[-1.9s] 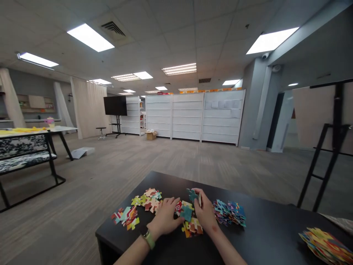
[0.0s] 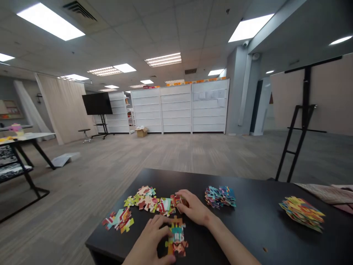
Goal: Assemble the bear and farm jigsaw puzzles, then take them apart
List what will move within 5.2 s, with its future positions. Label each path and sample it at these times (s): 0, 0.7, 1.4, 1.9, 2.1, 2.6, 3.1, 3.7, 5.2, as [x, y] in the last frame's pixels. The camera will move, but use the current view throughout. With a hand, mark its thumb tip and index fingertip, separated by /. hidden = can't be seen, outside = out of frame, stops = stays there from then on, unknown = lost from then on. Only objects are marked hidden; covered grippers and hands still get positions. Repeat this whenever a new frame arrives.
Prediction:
bunch of farm puzzle pieces: [176, 234] [179, 244] [177, 206] [179, 203] [179, 200] [176, 213] [170, 207] [169, 209] [169, 211]
red, teal and yellow puzzle piece cluster: [119, 220] [119, 220] [119, 220] [119, 220] [119, 220] [119, 220] [119, 220] [127, 221] hidden
left hand: [177, 256]/[175, 240] [170, 245]/[178, 242] [184, 255]/[187, 250] [168, 203]/[172, 198] [170, 205]/[173, 195] [169, 225]/[174, 207] [163, 206]/[164, 195] [134, 224]/[132, 214] [169, 221]/[160, 194]
right hand: [179, 205]/[174, 196] [181, 198]/[177, 201] [186, 204]/[185, 196] [189, 206]/[184, 195] [185, 199]/[179, 188] [186, 218]/[179, 199] [162, 223]/[164, 196] [170, 217]/[165, 198] [169, 229]/[164, 196]

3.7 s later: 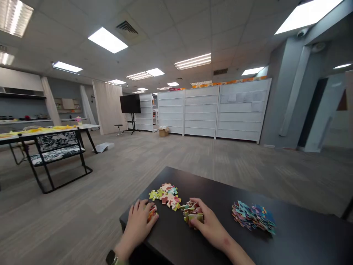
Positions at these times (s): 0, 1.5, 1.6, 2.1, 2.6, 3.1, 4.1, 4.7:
bunch of farm puzzle pieces: [192, 213] [192, 215] [191, 218] [195, 210] [199, 213] [195, 212] [201, 209] [198, 213]
left hand: [157, 217]/[155, 207] [191, 225]/[183, 195] [189, 218]/[179, 191] [179, 200]/[175, 185] [189, 202]/[196, 193] [190, 209]/[189, 188] [192, 233]/[189, 213] unknown
right hand: [194, 222]/[188, 201] [192, 233]/[188, 198] [192, 233]/[186, 202] [194, 224]/[192, 200] [198, 229]/[195, 196] [191, 234]/[193, 203] [198, 219]/[200, 202] [195, 231]/[193, 200]

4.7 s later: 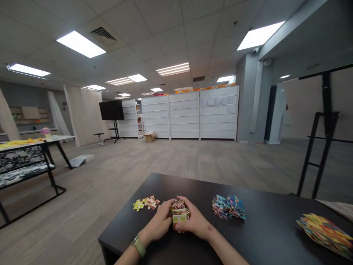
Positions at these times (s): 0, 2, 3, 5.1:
bunch of farm puzzle pieces: [180, 212] [174, 220] [174, 217] [159, 190]
right hand: [177, 230]/[176, 201] [173, 246]/[172, 212] [174, 245]/[176, 198] [152, 199]/[156, 179]

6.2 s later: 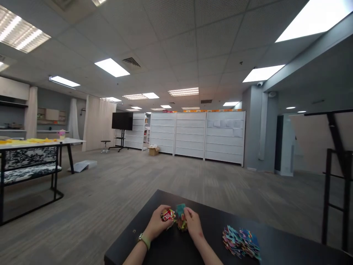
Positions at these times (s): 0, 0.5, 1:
left hand: [171, 222]/[172, 209] [170, 215]/[170, 206] [177, 219]/[176, 206]
right hand: [184, 206]/[180, 212] [183, 215]/[180, 212] [189, 224]/[182, 214]

